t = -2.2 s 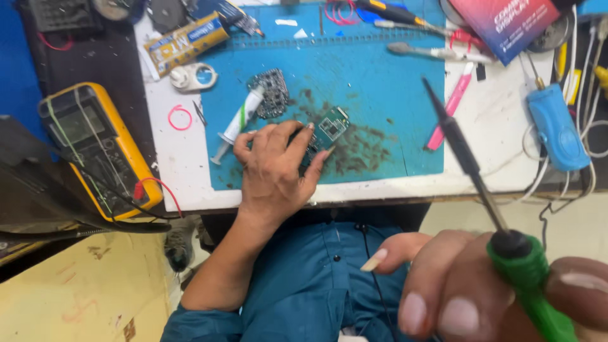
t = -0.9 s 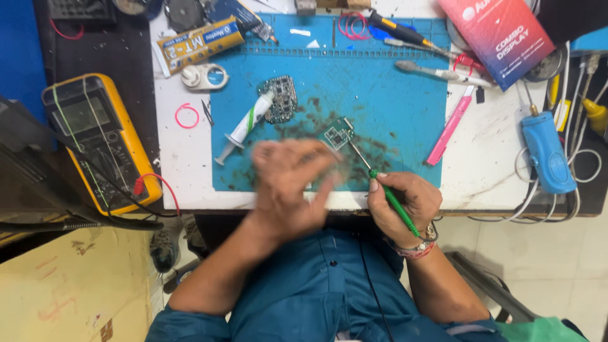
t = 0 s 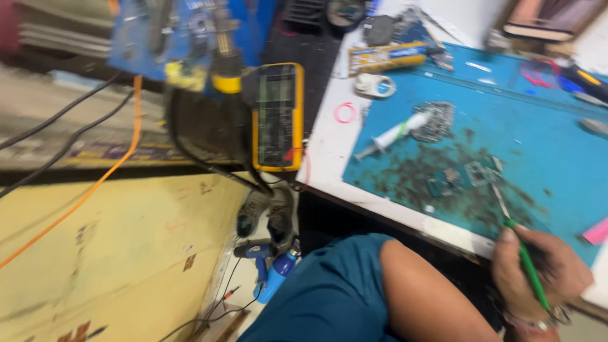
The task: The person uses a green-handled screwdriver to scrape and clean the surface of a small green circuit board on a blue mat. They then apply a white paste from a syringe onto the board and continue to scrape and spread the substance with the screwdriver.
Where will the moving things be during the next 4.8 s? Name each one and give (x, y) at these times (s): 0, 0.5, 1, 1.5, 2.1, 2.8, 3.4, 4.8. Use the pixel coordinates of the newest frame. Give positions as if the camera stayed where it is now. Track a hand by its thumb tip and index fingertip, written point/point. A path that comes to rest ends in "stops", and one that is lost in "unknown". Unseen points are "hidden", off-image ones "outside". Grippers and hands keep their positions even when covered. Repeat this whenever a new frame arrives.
green-handled screwdriver-like tool: (511, 226) (470, 217) (510, 232) (508, 233) stops
small green circuit board: (465, 177) (465, 177) (496, 173) stops
left hand: (469, 206)/(470, 192) (538, 331)/(554, 337) (469, 200)/(478, 167) (468, 197)/(477, 163) unknown
right hand: (513, 241)/(522, 236) (467, 239)/(484, 238) (510, 236)/(522, 236) (507, 237)/(519, 237) (509, 236)/(519, 236) (506, 237)/(517, 236) stops

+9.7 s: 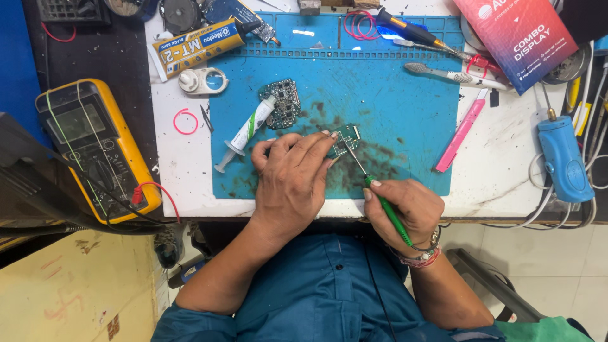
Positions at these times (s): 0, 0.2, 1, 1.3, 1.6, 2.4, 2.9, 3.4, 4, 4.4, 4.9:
green-handled screwdriver-like tool: (370, 181) (370, 182) (374, 180) (397, 167) (394, 185) (378, 188) (380, 186) (382, 187) (379, 189) (380, 187) (376, 190)
right hand: (369, 190)/(376, 184) (369, 189)/(375, 184) (375, 188)/(382, 183) (403, 173)/(406, 170) (393, 196)/(395, 189) (378, 193)/(387, 190) (380, 189)/(388, 187) (381, 190)/(389, 188) (380, 192)/(387, 192) (379, 190)/(388, 189) (374, 194)/(383, 191)

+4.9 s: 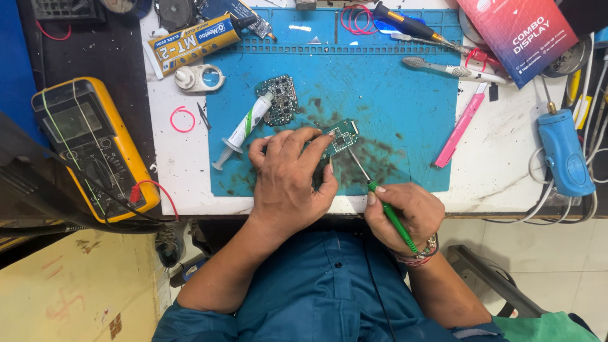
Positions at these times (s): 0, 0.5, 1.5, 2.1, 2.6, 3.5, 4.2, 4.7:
green-handled screwdriver-like tool: (373, 187) (367, 191) (378, 184) (379, 183) (381, 184) (385, 180) (395, 181) (379, 188)
left hand: (331, 169)/(329, 136) (330, 170)/(327, 135) (330, 169)/(327, 135) (330, 169)/(326, 135) (330, 170)/(328, 136) (329, 169)/(328, 136) (323, 170)/(342, 149) (332, 186)/(333, 168)
right hand: (372, 191)/(381, 189) (367, 196)/(374, 193) (378, 188)/(386, 186) (379, 187)/(387, 188) (379, 188)/(387, 188) (386, 183)/(395, 181) (397, 189)/(409, 181) (379, 190)/(390, 189)

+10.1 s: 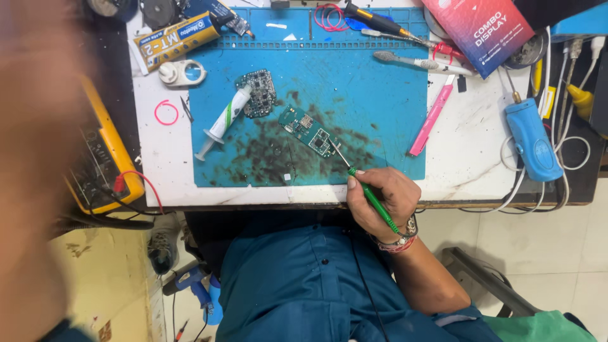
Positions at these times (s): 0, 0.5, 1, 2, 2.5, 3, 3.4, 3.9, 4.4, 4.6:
green-handled screwdriver-like tool: (354, 174) (356, 173) (354, 173) (378, 172) (357, 181) (350, 183) (349, 182) (348, 183) (349, 182) (361, 180)
small green circuit board: (311, 132) (311, 132) (311, 132) (313, 158) (312, 140) (323, 135) stops
left hand: (130, 65)/(110, 24) (114, 131)/(88, 94) (176, 167)/(154, 137) (320, 177)/(320, 118) (307, 168)/(299, 123) (311, 163)/(303, 121) (312, 163)/(305, 123) stops
right hand: (353, 175)/(361, 174) (354, 176)/(363, 174) (353, 176)/(361, 175) (378, 180)/(389, 170) (357, 184)/(364, 180) (352, 185)/(358, 182) (351, 184)/(356, 182) (350, 184)/(356, 183) (351, 186)/(356, 183) (362, 187)/(371, 181)

